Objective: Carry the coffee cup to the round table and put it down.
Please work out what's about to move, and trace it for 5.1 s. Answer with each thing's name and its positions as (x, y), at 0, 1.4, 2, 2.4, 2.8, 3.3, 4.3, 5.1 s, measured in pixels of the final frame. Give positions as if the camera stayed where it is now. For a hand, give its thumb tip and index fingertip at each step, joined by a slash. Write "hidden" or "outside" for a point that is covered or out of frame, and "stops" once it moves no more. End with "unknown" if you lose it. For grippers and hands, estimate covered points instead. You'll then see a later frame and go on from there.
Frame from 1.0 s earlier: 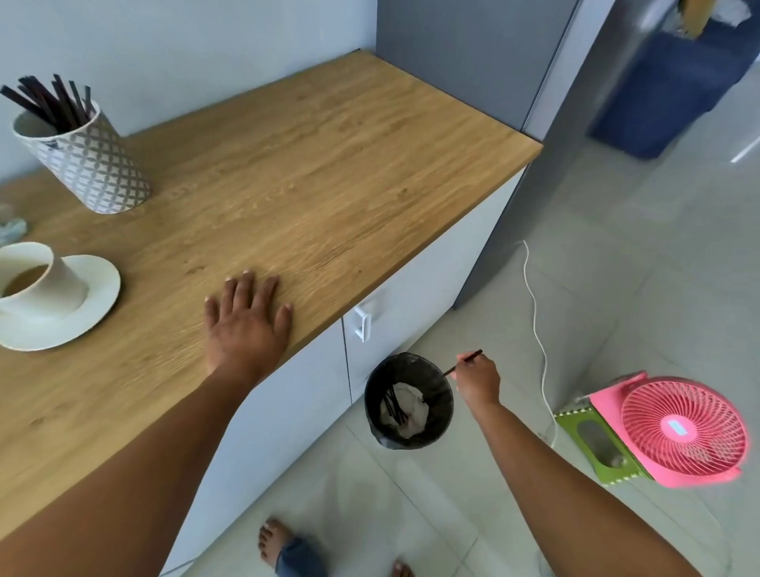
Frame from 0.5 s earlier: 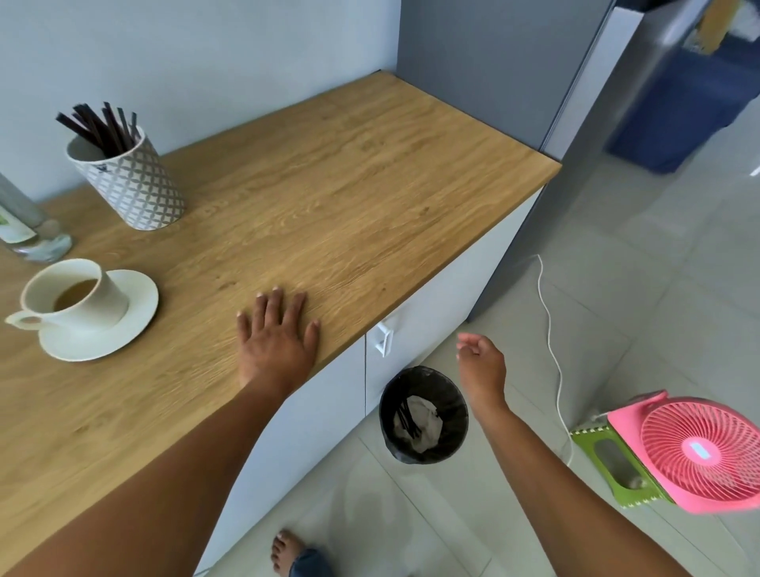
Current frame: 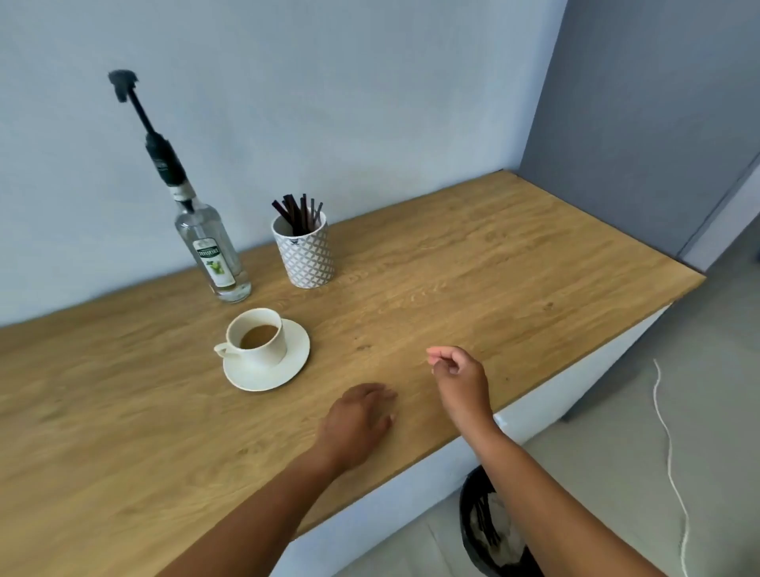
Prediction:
white coffee cup: (258, 339) (258, 339) (262, 340) (258, 342) (244, 359) (147, 461) hidden hidden
white saucer: (267, 356) (267, 356) (274, 359) (273, 361) (261, 376) (180, 475) hidden hidden
left hand: (390, 414)/(394, 389) (226, 356)/(223, 340) (230, 373)/(227, 362) (232, 376)/(225, 363) (219, 397)/(209, 389) (124, 530)/(104, 522) unknown
right hand: (438, 360)/(425, 351) (279, 349)/(273, 318) (296, 328)/(293, 325) (294, 332)/(286, 327) (280, 347)/(270, 335) (200, 424)/(167, 419) unknown

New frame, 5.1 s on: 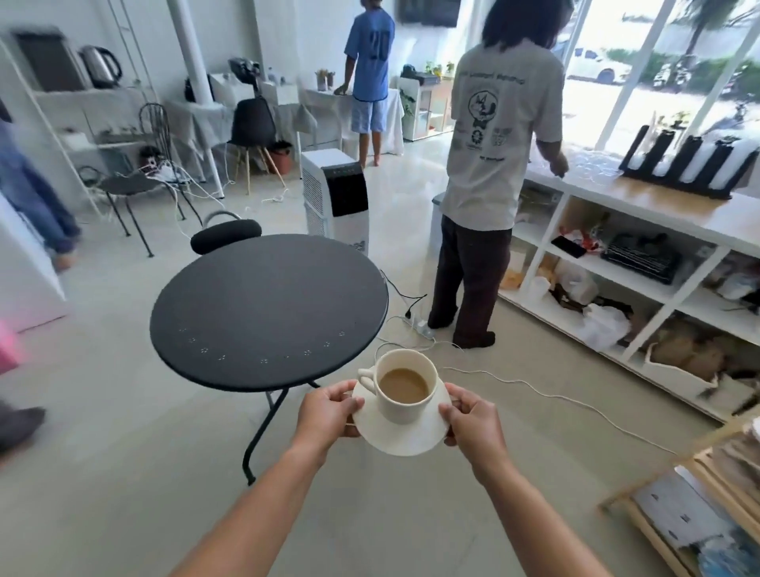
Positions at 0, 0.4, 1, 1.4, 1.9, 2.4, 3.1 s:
white coffee cup: (404, 385) (349, 326) (282, 270) (266, 260) (262, 265) (263, 273) (263, 275)
white saucer: (403, 415) (352, 353) (287, 294) (272, 280) (269, 279) (269, 286) (269, 287)
left hand: (359, 402)/(364, 381) (313, 348)/(321, 333) (253, 290)/(257, 279) (241, 278)/(241, 270) (244, 282)/(241, 274) (245, 290)/(243, 280) (245, 288)/(242, 282)
right hand: (444, 408)/(436, 385) (386, 339)/(371, 323) (311, 279)/(299, 263) (295, 264)/(280, 252) (287, 263)/(274, 254) (285, 271)/(272, 263) (286, 271)/(273, 267)

